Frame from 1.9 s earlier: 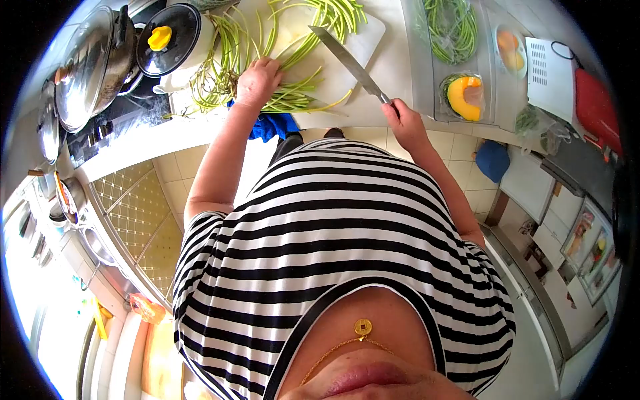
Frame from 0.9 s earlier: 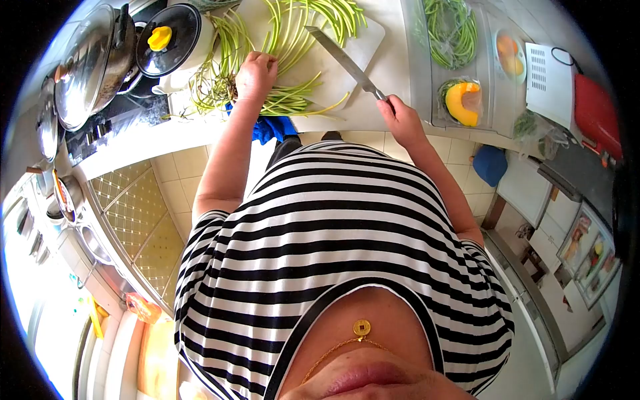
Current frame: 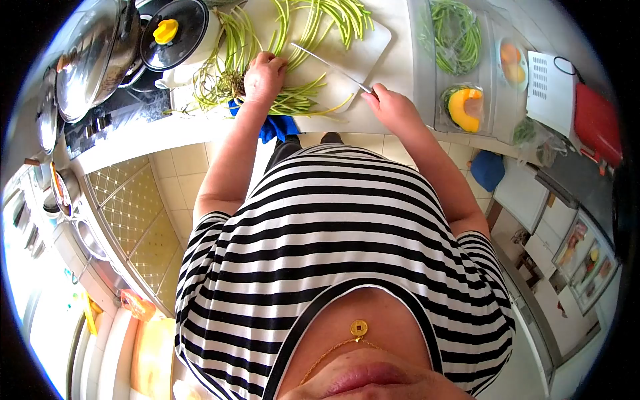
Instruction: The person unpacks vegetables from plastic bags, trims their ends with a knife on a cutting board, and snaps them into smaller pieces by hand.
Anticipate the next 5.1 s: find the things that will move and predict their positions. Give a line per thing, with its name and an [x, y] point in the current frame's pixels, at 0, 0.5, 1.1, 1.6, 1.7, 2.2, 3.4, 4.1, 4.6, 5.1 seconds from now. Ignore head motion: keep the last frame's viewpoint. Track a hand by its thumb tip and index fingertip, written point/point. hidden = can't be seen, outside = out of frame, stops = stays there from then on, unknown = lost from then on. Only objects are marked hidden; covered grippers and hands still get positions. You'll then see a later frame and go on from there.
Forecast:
steel kitchen knife: [338, 71] [356, 68] [366, 70] [387, 67] [380, 64] [372, 66] [385, 67] [382, 68] [374, 66] [356, 70]
left hand: [285, 65]/[283, 59] [295, 54]/[290, 52] [289, 53]/[288, 54] [305, 91]/[302, 90] [307, 89]/[303, 87] [300, 69]/[296, 70] [297, 78]/[301, 70] [297, 70]/[292, 69] [289, 55]/[285, 54] [300, 56]/[296, 55]
right hand: [366, 94]/[380, 95] [380, 101]/[389, 105] [389, 106]/[396, 111] [401, 100]/[403, 104] [397, 98]/[401, 103] [392, 100]/[396, 105] [399, 102]/[402, 106] [397, 104]/[401, 109] [392, 99]/[395, 105] [383, 100]/[391, 104]

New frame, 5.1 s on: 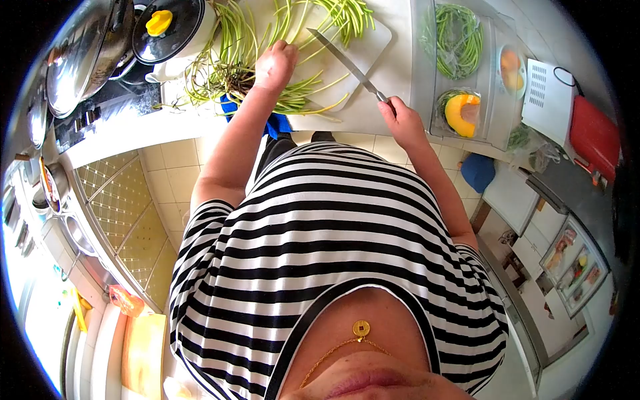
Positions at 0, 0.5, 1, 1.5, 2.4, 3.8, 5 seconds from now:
steel kitchen knife: [354, 70] [364, 70] [357, 69] [364, 69] [366, 62] [350, 73] [360, 63]
small bunch of garlic scapes: [299, 42] [294, 44] [291, 40] [293, 39] [294, 38] [297, 47] [306, 80]
left hand: [297, 52]/[292, 51] [293, 87]/[300, 81] [304, 56]/[300, 52] [296, 56]/[295, 57] [295, 58]/[294, 60] [292, 57]/[290, 56] [289, 69]/[287, 71]
right hand: [380, 102]/[387, 106] [388, 104]/[395, 108] [381, 102]/[388, 105] [391, 103]/[398, 106] [391, 90]/[402, 95] [378, 98]/[389, 99] [386, 93]/[394, 100]

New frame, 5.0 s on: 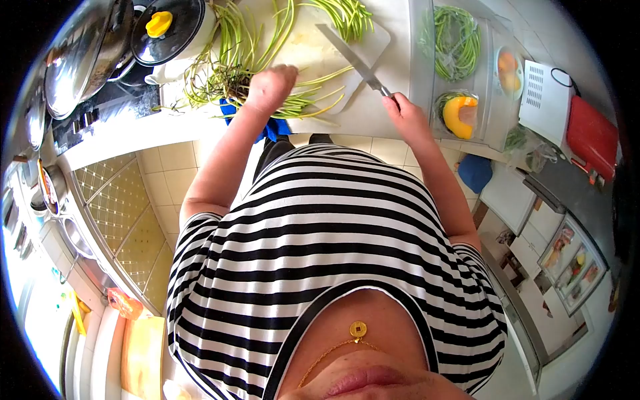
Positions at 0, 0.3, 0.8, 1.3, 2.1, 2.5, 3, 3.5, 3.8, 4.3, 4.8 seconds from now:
steel kitchen knife: [359, 66] [358, 71] [357, 78] [343, 84] [363, 59] [369, 62] [346, 77] [335, 80] [330, 76] [362, 53] [359, 78]
left hand: [288, 72]/[286, 73] [274, 50]/[270, 51] [289, 62]/[286, 60] [279, 68]/[279, 67] [267, 47]/[260, 49] [276, 62]/[270, 61] [283, 66]/[280, 66] [281, 68]/[282, 63] [280, 74]/[281, 71] [257, 52]/[245, 52] [282, 64]/[278, 62]

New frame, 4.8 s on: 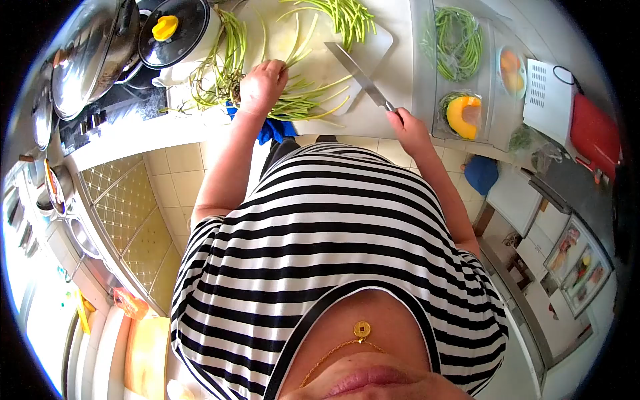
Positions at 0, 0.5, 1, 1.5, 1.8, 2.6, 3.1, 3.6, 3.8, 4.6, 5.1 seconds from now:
steel kitchen knife: [363, 80] [378, 109] [386, 115] [388, 98] [392, 92] [389, 80] [381, 74] [384, 75] [375, 74] [372, 61] [371, 54]
pile of cut garlic scape stems: [350, 17] [350, 17] [350, 17] [350, 17] [350, 17] [350, 17] [350, 17] [350, 17] [350, 17] [350, 17] [342, 4]
left hand: [287, 67]/[283, 65] [298, 86]/[301, 78] [293, 76]/[293, 72] [277, 58]/[271, 54] [281, 49]/[276, 47] [299, 75]/[293, 70] [273, 53]/[267, 53] [293, 50]/[288, 48] [299, 45]/[294, 44] [298, 45]/[295, 43] [315, 88]/[315, 83]
right hand: [390, 112]/[395, 115] [401, 139]/[407, 142] [409, 142]/[416, 143] [411, 134]/[415, 139] [412, 128]/[415, 137] [408, 120]/[411, 129] [404, 114]/[407, 122] [405, 115]/[407, 121] [398, 109]/[402, 115] unknown

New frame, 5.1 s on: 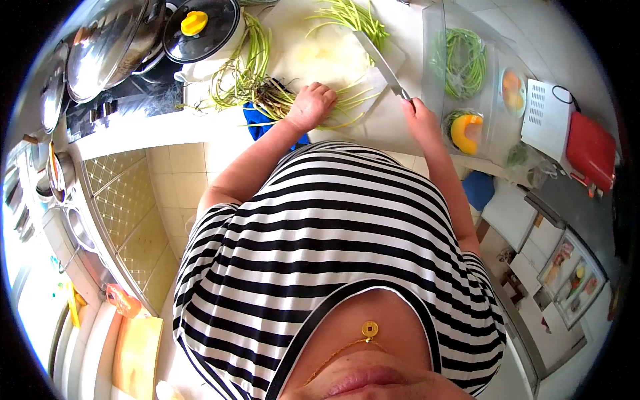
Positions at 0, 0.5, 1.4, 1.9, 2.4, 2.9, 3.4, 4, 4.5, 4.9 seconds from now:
steel kitchen knife: [386, 71] [368, 90] [401, 89] [355, 94] [344, 83] [354, 81] [358, 82] [364, 91] [382, 78] [372, 91]
large bunch of whole garlic scapes: [256, 51] [254, 48] [259, 49] [259, 49] [259, 49] [259, 49] [262, 49] [286, 63] stops
left hand: [332, 99]/[332, 94] [263, 66]/[255, 61] [330, 96]/[332, 89] [295, 74]/[295, 70] [297, 74]/[300, 70] [295, 83]/[294, 74] [269, 64]/[255, 58] [264, 72]/[258, 68] [262, 61]/[261, 58] [271, 61]/[264, 58]
right hand: [402, 99]/[408, 106] [392, 122]/[399, 126] [412, 126]/[409, 133] [382, 121]/[391, 123] [370, 110]/[383, 112] [378, 105]/[384, 109] [386, 110]/[394, 115] [389, 120]/[394, 126] [400, 106]/[404, 115] [394, 122]/[399, 128]

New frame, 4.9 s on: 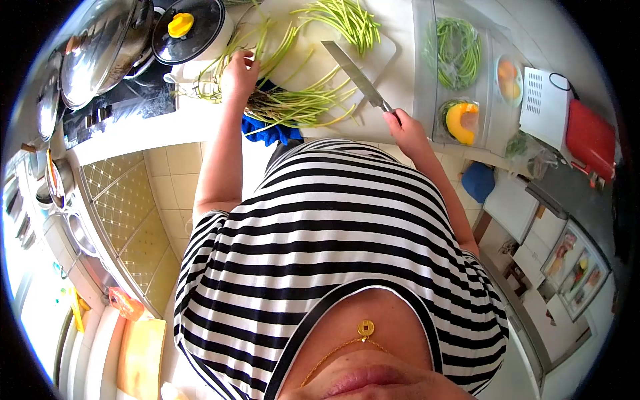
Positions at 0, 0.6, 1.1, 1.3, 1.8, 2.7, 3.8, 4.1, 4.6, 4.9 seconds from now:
steel kitchen knife: [361, 82] [353, 89] [391, 85] [381, 88] [350, 81] [349, 74] [344, 70] [361, 59] [365, 72] [357, 70]
large bunch of whole garlic scapes: [272, 58] [264, 53] [255, 56] [255, 56] [255, 56] [255, 56] [254, 47] stops
left hand: [259, 58]/[252, 56] [273, 67]/[268, 66] [321, 55]/[319, 50] [325, 101]/[332, 93] [293, 65]/[296, 60] [294, 70]/[297, 66] [269, 57]/[265, 59] [280, 55]/[277, 56] [305, 87]/[312, 77] [284, 61]/[287, 55]
right hand: [385, 113]/[391, 119] [380, 120]/[386, 124] [403, 120]/[402, 130] [399, 125]/[401, 132] [378, 107]/[390, 109] [373, 97]/[387, 97] [370, 92]/[380, 99] [382, 85]/[389, 93] [387, 102]/[394, 108] [381, 101]/[390, 107]

